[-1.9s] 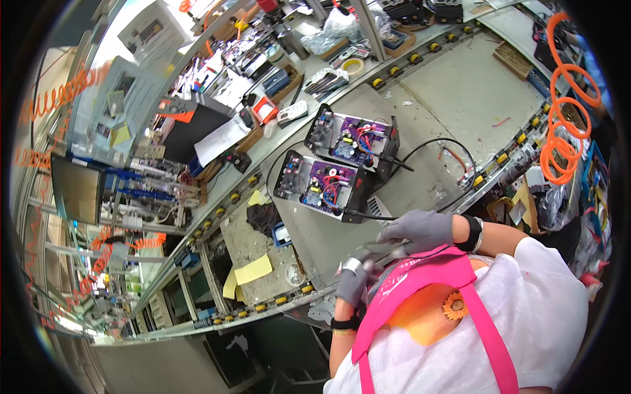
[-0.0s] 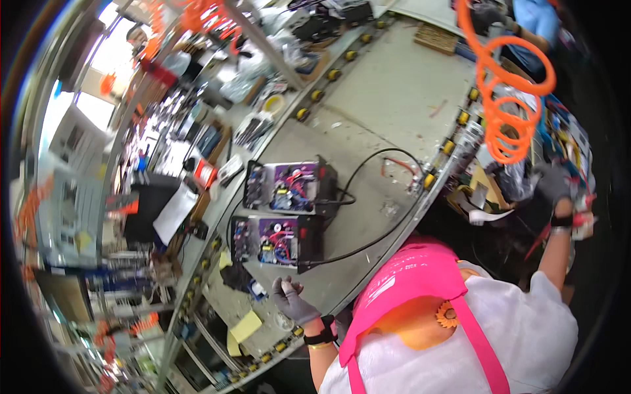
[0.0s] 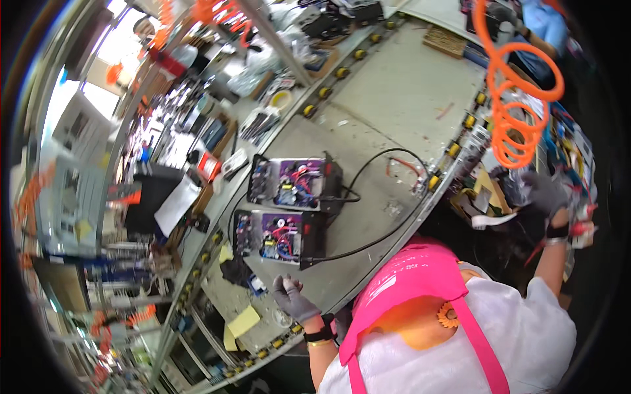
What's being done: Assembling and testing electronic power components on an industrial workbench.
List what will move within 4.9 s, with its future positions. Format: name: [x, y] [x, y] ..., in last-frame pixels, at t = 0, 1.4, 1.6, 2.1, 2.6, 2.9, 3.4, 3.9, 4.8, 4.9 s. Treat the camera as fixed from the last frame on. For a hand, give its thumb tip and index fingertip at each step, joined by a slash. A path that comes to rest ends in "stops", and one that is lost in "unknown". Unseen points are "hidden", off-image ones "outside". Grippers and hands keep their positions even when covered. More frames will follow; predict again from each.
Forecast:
open black welder chassis with purple circuit board: [279, 237] [293, 263] [292, 260] [298, 260] [320, 260] [320, 256] [324, 253] [324, 254] [333, 254] [329, 254]
open black welder chassis with purple circuit board: [295, 183] [316, 159] [306, 161] [300, 173] [280, 189] stops
white label backing strip: [490, 221] hidden hidden hidden hidden [455, 215] [455, 217] [458, 232] hidden hidden
left hand: [286, 280]/[280, 276] [334, 254]/[319, 247] [317, 276]/[306, 269] [328, 282]/[318, 284] [352, 270]/[341, 275] [353, 263]/[340, 268] [356, 258]/[344, 263] [356, 259]/[342, 264] [373, 272]/[353, 251] [379, 275]/[359, 251]
right hand: [528, 191]/[525, 178] [342, 128]/[347, 129] [306, 156]/[303, 147] [294, 202]/[293, 197] [348, 199]/[343, 195] [462, 210]/[457, 212] [481, 208]/[478, 211] [477, 221]/[472, 227] [409, 255]/[409, 250] [399, 263]/[398, 257]

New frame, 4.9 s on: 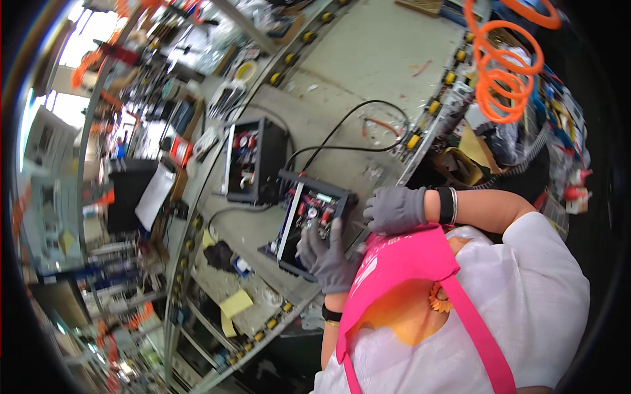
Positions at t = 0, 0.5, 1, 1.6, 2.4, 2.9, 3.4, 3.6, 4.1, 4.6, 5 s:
open black welder chassis with purple circuit board: [311, 227] [311, 227] [307, 227] [308, 224] [308, 225] [308, 222] [298, 243] [299, 244] [278, 269] stops
yellow-backed sheet of silver labels: hidden hidden hidden hidden hidden hidden [528, 98] [528, 98] [524, 110] [462, 154] [294, 226]
small silver label: hidden [343, 241] [356, 222] [351, 226] hidden hidden hidden hidden hidden hidden hidden
left hand: [362, 246]/[337, 221] [339, 246]/[340, 240] [349, 242]/[322, 232] [345, 232]/[327, 225] [340, 228]/[329, 227] [333, 241]/[326, 224] [313, 271]/[303, 262] [316, 266]/[306, 259] [329, 251]/[320, 241] [350, 226]/[356, 218] [296, 222]/[290, 210]
right hand: [382, 231]/[382, 225] [352, 229]/[344, 226] [356, 218]/[354, 216] [350, 219]/[347, 217] [354, 213]/[353, 208] [354, 223]/[350, 221] [485, 166]/[475, 162] [523, 120]/[523, 110] [519, 132]/[520, 126] [431, 208]/[424, 199] [351, 275]/[335, 276]

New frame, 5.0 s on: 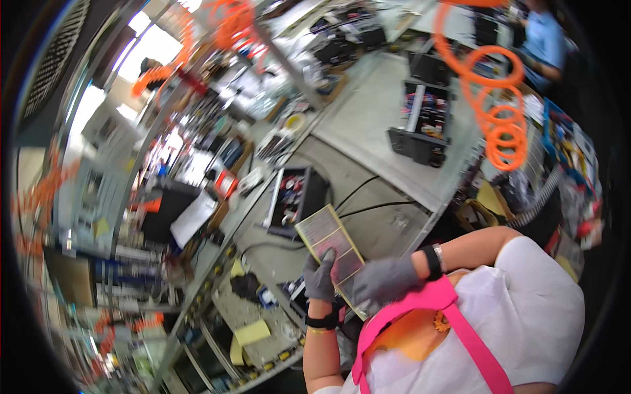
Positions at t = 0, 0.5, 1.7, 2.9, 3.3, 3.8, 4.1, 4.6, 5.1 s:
yellow-backed sheet of silver labels: [332, 251] [337, 298] [329, 269] [354, 301] [355, 299] [355, 300] [355, 299] [355, 299] [341, 292]
small silver label: hidden [331, 262] [303, 223] [329, 198] [329, 200] [324, 200] hidden hidden hidden
left hand: [332, 252]/[327, 243] [340, 266]/[325, 258] [317, 234]/[323, 236] [327, 295]/[333, 289] [328, 295]/[332, 289] [329, 295]/[333, 290] [329, 295]/[334, 290] [332, 295]/[336, 289] [310, 287]/[312, 283]
right hand: [374, 302]/[360, 301] [335, 261]/[315, 255] [332, 216]/[314, 215] [327, 195]/[328, 196] [324, 195]/[326, 196] [329, 198]/[331, 199] [340, 201]/[341, 200] [329, 204]/[329, 202] [334, 189]/[333, 194]

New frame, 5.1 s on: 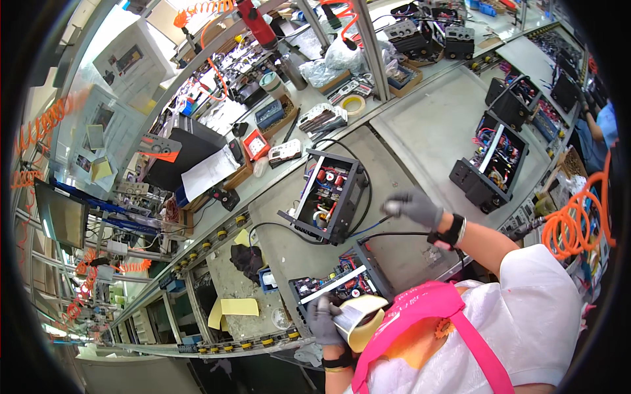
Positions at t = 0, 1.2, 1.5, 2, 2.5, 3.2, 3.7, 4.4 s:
open black welder chassis with purple circuit board: [338, 286] [338, 286] [340, 285] [341, 293] [342, 293] [341, 291] [343, 288] [395, 241]
yellow-backed sheet of silver labels: [361, 319] [576, 239] hidden hidden hidden hidden hidden hidden
left hand: [325, 299]/[328, 293] [341, 289]/[336, 280] [306, 299]/[288, 294] [310, 305]/[295, 301] [309, 302]/[294, 298] [309, 301]/[295, 298] [311, 300]/[299, 296] [306, 249]/[299, 246]
right hand: [388, 207]/[383, 210] [558, 255]/[569, 249] [428, 231]/[427, 212] [363, 195]/[346, 164] [363, 191]/[345, 169] [345, 169]/[351, 176] [353, 245]/[366, 234] [441, 202]/[438, 180]

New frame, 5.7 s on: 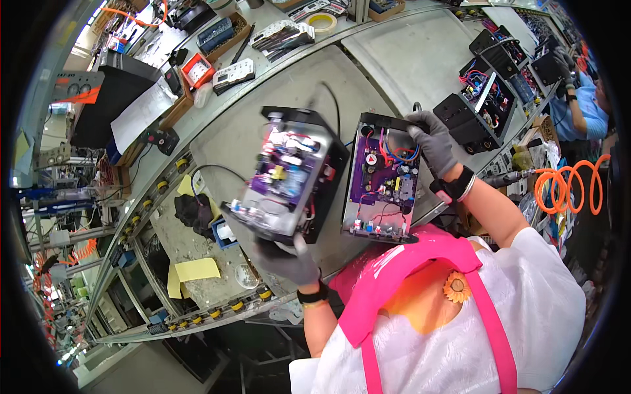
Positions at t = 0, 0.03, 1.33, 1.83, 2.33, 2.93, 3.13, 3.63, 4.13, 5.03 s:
open black welder chassis with purple circuit board: [383, 179] [381, 178] [363, 154] stops
open black welder chassis with purple circuit board: [289, 177] [291, 180] [312, 211] [293, 188] [294, 191] [290, 191] [290, 190] [292, 194] [296, 193] [298, 195]
left hand: [284, 243]/[251, 239] [296, 252]/[265, 246] [348, 265]/[311, 253] [319, 237]/[295, 231] [336, 243]/[333, 236] [332, 213]/[334, 212] [331, 212]/[333, 210] [326, 220]/[330, 217] [315, 220]/[315, 223] [368, 239]/[372, 234]
right hand: [408, 127]/[405, 118] [409, 126]/[406, 117] [423, 126]/[418, 112] [405, 185]/[398, 188] [402, 186]/[404, 181] [399, 188]/[400, 183] [396, 191]/[398, 184] [385, 197]/[386, 194] [464, 231]/[460, 223] [510, 199]/[510, 200]

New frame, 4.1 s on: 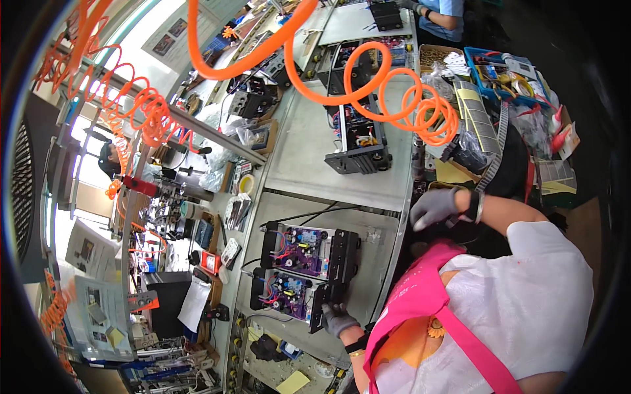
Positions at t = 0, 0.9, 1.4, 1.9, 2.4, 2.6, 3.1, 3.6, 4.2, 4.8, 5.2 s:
control panel sticker with holes: hidden hidden hidden hidden [338, 293] [336, 296] [338, 313] [333, 321] [331, 321] [346, 265] [351, 305]
left hand: [322, 305]/[325, 306] [350, 295]/[356, 289] [337, 278]/[356, 265] [336, 267]/[357, 255] [334, 274]/[355, 260] [327, 298]/[346, 282] [335, 320]/[341, 314] [337, 327]/[339, 321] [343, 323]/[344, 316] [312, 384]/[307, 380] [368, 307]/[357, 308]
right hand: [419, 229]/[417, 225] [444, 159]/[446, 159] [356, 291]/[346, 286] [354, 296]/[337, 292] [355, 297]/[337, 293] [354, 302]/[339, 298] [358, 317]/[336, 317] [358, 322]/[333, 324] [355, 316]/[338, 319] [356, 231]/[352, 234] [364, 298]/[355, 297]

